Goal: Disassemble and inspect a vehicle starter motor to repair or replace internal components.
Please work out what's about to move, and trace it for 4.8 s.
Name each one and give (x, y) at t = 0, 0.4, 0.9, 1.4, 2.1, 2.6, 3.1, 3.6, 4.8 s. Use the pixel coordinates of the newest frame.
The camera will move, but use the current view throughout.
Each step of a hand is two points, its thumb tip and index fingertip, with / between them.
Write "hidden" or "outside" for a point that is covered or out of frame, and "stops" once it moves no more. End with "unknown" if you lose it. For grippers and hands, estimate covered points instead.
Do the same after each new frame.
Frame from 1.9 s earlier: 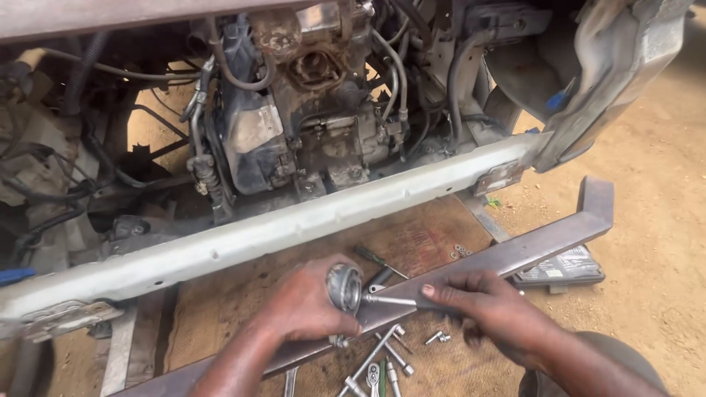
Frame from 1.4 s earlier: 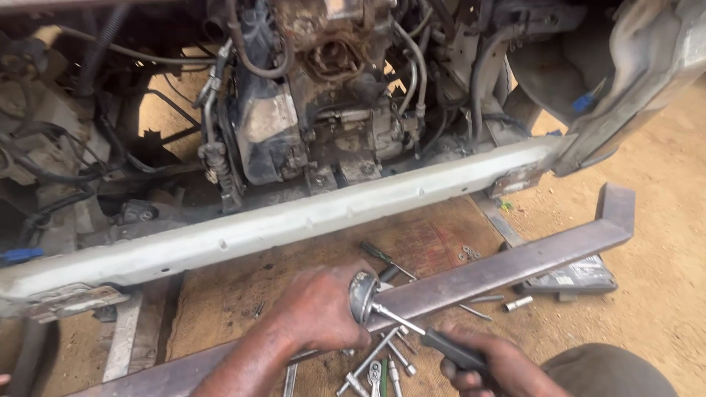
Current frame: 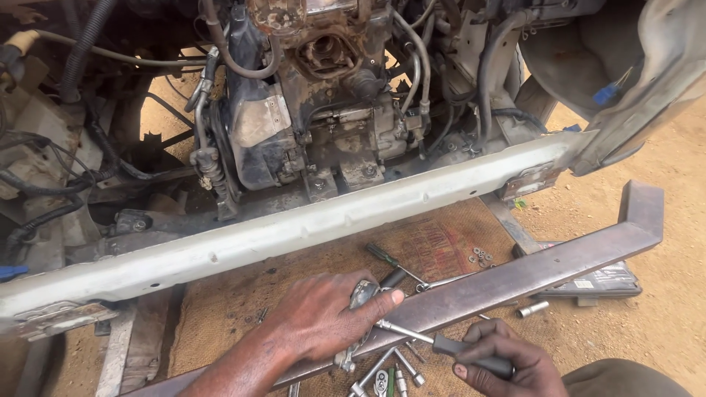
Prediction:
starter motor: (359, 305) (360, 304) (360, 303) (360, 302) (361, 302) (356, 300) (357, 302) (360, 299) (371, 298)
socket driver with black handle: (439, 343) (440, 338) (436, 345) (438, 340) (440, 336) (432, 340) (436, 337) (453, 367) (435, 375)
right hand: (461, 371)/(458, 358) (465, 363)/(456, 346) (481, 336)/(455, 345) (471, 372)/(468, 363) (468, 344)/(463, 336) (478, 350)/(470, 356) (472, 346)/(465, 336) (489, 373)/(479, 360) outside/(434, 358)

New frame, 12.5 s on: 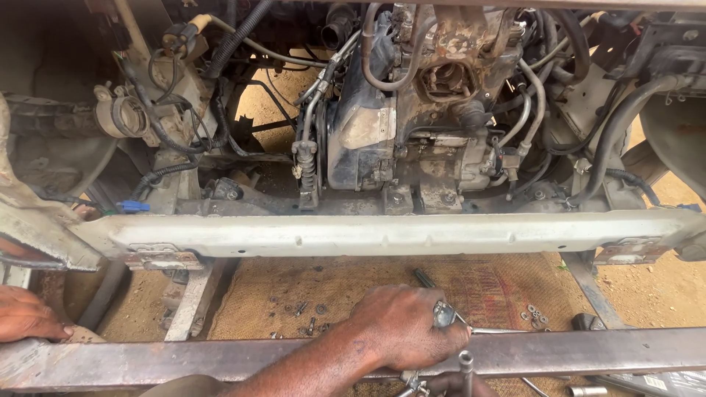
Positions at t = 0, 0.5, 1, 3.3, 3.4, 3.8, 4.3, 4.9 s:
starter motor: (440, 320) (443, 323) (445, 326) (435, 308) (436, 303) (452, 319) (450, 322) (458, 324)
socket driver with black handle: hidden hidden hidden hidden hidden (493, 352) (496, 351) outside
left hand: (462, 334)/(431, 335) (465, 337)/(431, 337) (467, 341)/(432, 337) (463, 307)/(437, 313) (466, 305)/(444, 303) (483, 317)/(468, 319) (484, 323)/(464, 320) (500, 339)/(466, 313)

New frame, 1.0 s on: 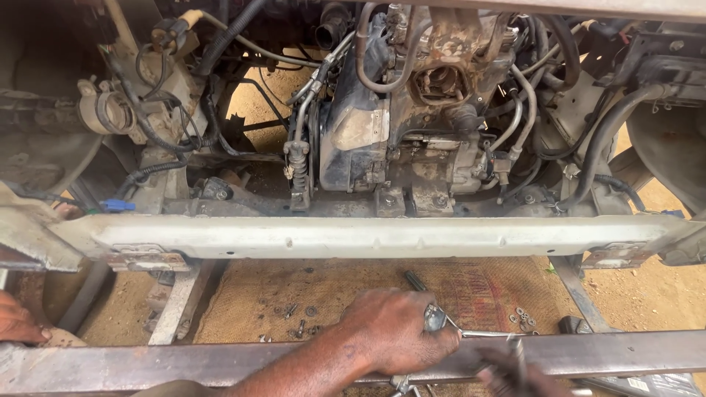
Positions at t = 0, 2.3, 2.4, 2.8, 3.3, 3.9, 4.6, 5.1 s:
starter motor: (432, 322) (423, 304) (424, 299) (439, 314) (437, 318) (446, 320) (452, 328) (435, 311)
socket driver with black handle: hidden hidden hidden (479, 348) (482, 347) outside hidden hidden
left hand: (454, 336)/(420, 333) (450, 303)/(425, 309) (453, 301)/(432, 300) (469, 312)/(455, 315) (470, 319)/(451, 316) (486, 334)/(453, 310) (492, 345)/(477, 326) (448, 382)/(450, 276)

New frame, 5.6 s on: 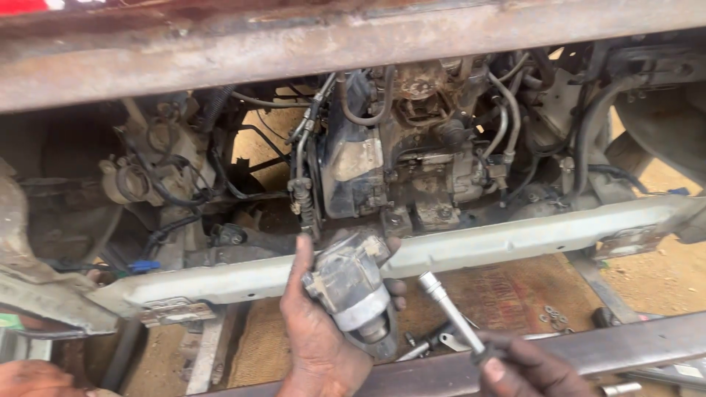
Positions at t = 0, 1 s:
starter motor: (353, 291) (395, 308)
socket driver with black handle: (477, 347) (438, 357)
left hand: (298, 241)/(361, 232) (327, 242)/(357, 272)
right hand: (488, 366)/(485, 344) (447, 371)/(442, 357)

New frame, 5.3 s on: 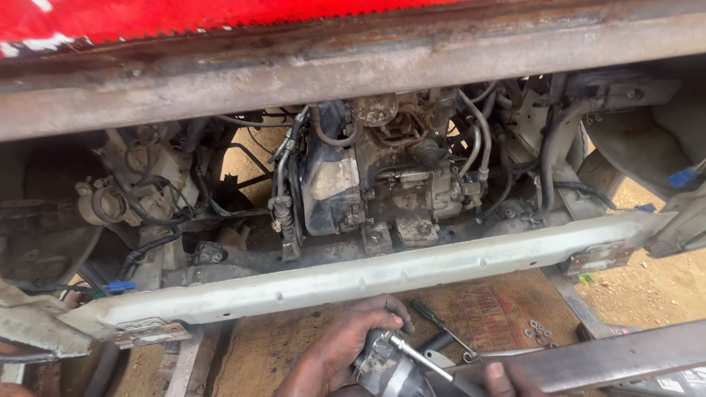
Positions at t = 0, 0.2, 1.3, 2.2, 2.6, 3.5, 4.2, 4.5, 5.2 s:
left hand: (396, 319)/(405, 318) (398, 322)/(403, 326) (397, 327)/(402, 325) (395, 305)/(399, 328) stops

